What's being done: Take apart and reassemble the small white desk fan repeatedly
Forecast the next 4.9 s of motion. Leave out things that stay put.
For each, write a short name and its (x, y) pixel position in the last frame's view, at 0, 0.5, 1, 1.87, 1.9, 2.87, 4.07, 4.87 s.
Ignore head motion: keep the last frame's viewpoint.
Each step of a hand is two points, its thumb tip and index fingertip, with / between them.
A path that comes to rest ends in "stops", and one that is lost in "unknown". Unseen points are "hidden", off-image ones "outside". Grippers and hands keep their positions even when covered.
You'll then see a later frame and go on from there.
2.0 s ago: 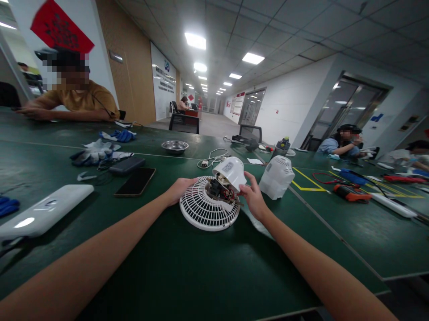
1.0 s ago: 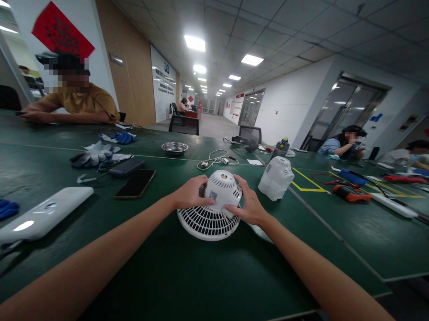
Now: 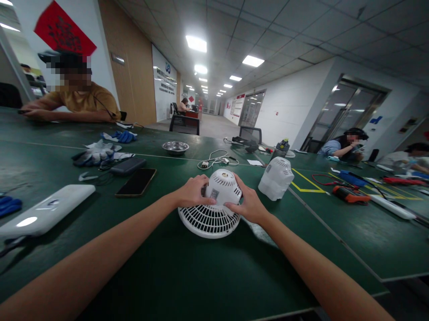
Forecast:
white fan grille with motor: (208, 214) (215, 209) (217, 211) (217, 204) (218, 203) (219, 185) (214, 189) (214, 189)
white vented motor cover: (223, 189) (223, 189) (224, 190) (226, 186) (226, 186) hidden (252, 186) (252, 186)
stack of white motor covers: (276, 179) (276, 179) (276, 179) (276, 179) (276, 179) (276, 179) (278, 177) (280, 162)
left hand: (214, 202)/(215, 186) (214, 201)/(218, 171) (218, 208)/(222, 170) (215, 196)/(215, 169) (213, 192)/(213, 169) (195, 171)/(199, 172) (202, 180)/(199, 182) (201, 181)/(199, 182)
right hand: (228, 203)/(234, 171) (226, 207)/(233, 175) (232, 209)/(230, 178) (237, 201)/(236, 173) (239, 200)/(238, 173) unknown

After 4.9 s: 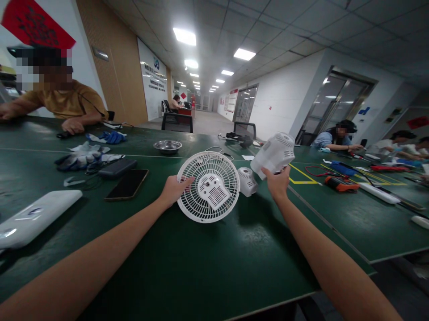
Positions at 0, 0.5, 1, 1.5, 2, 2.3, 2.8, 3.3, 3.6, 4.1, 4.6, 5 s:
white fan grille with motor: (208, 186) (208, 186) (208, 187) (208, 187) (208, 186) (208, 186) (209, 186) (208, 186) (208, 186) (209, 183) (201, 197) (204, 202)
stack of white motor covers: (273, 156) (255, 165) (271, 167) (273, 168) (272, 171) stops
white vented motor cover: hidden hidden hidden hidden (285, 153) (243, 165) (237, 178) (235, 176) stops
left hand: (194, 179)/(193, 181) (195, 178)/(193, 181) (194, 178)/(193, 181) (194, 178)/(192, 180) (194, 178)/(193, 180) (194, 178)/(193, 181) (194, 178)/(193, 180) (195, 178)/(192, 181) (195, 178)/(192, 181) (183, 168)/(192, 180) (181, 168)/(191, 178) (193, 180)/(196, 178)
right hand: (263, 169)/(277, 164) (251, 175)/(263, 169) (269, 173)/(282, 167) (274, 168)/(289, 161) (278, 165)/(297, 158) (246, 178)/(256, 165) (237, 187)/(246, 179) (226, 186)/(219, 191) (226, 187)/(213, 194) (229, 186)/(225, 184) (223, 196)/(229, 182) (224, 196)/(225, 182)

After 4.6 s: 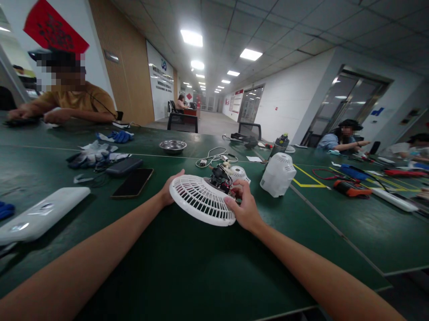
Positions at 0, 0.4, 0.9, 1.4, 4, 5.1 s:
white fan grille with motor: (204, 198) (207, 203) (208, 206) (208, 206) (207, 224) (207, 223)
white vented motor cover: (239, 176) (239, 176) (238, 179) (233, 175) (219, 190) (220, 189)
left hand: (186, 168)/(195, 178) (197, 180)/(200, 179) (198, 181)/(200, 178) (199, 181)/(200, 179) (213, 205)/(220, 189) (213, 207)/(220, 187)
right hand: (227, 198)/(233, 184) (229, 198)/(230, 184) (240, 193)/(245, 174) (246, 180)/(240, 177) (231, 206)/(230, 192) (226, 206)/(228, 172)

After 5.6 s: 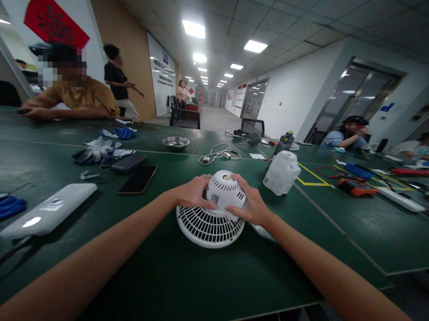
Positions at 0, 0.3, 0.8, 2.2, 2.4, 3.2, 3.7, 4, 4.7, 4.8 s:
white fan grille with motor: (210, 221) (210, 221) (211, 215) (215, 209) (218, 209) (219, 211) (220, 210) (220, 201) (227, 179) (222, 181)
white vented motor cover: (225, 192) (224, 192) (225, 186) (227, 184) (226, 187) (225, 188) (226, 187) (229, 181) (239, 183) (237, 185)
left hand: (216, 208)/(225, 185) (214, 210)/(224, 186) (216, 201)/(219, 179) (216, 193)/(220, 175) (216, 200)/(221, 164) (221, 206)/(224, 170) (222, 206)/(222, 167) (214, 185)/(211, 164) (198, 167)/(200, 163) (203, 172)/(205, 173)
right hand: (228, 207)/(232, 174) (227, 208)/(232, 173) (228, 201)/(235, 169) (229, 202)/(237, 169) (234, 202)/(235, 172) (235, 207)/(231, 175) (229, 207)/(233, 173) (235, 197)/(239, 168) (249, 178)/(238, 173) (245, 180)/(232, 181)

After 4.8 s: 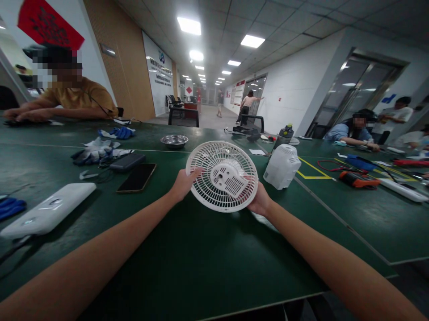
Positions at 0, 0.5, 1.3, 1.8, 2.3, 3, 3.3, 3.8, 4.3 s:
stack of white motor covers: (282, 167) (282, 167) (284, 166) (287, 157) (267, 157) (290, 160) (291, 160) (288, 163) (290, 164)
white vented motor cover: (237, 180) (242, 181) (256, 172) (256, 172) hidden hidden hidden hidden hidden
white vented motor cover: hidden hidden hidden hidden hidden hidden hidden (300, 149) (253, 161)
left hand: (202, 168)/(204, 169) (208, 175)/(207, 175) stops
right hand: (245, 174)/(232, 176) (242, 177)/(236, 174) (283, 166)/(301, 154) (277, 163)/(294, 163) (262, 165)/(278, 158) (290, 162)/(307, 158) (290, 162)/(306, 157) (294, 160)/(313, 152) (255, 173)/(263, 162)

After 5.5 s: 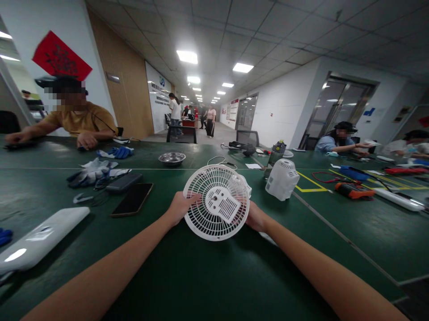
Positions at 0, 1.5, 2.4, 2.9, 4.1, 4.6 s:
white fan grille with motor: (216, 202) (211, 214) (212, 214) (212, 214) (213, 221) (211, 229)
white vented motor cover: (241, 186) (241, 186) (241, 185) (242, 184) (223, 196) (223, 200)
left hand: (203, 194)/(202, 196) (198, 193)/(200, 196) (199, 192)/(200, 196) (200, 192)/(200, 197) (208, 200)/(211, 188) (217, 211)/(214, 199)
right hand: (234, 197)/(227, 201) (231, 213)/(233, 197) (242, 195)/(250, 178) (254, 184)/(244, 188) (229, 208)/(233, 182) (231, 213)/(232, 182)

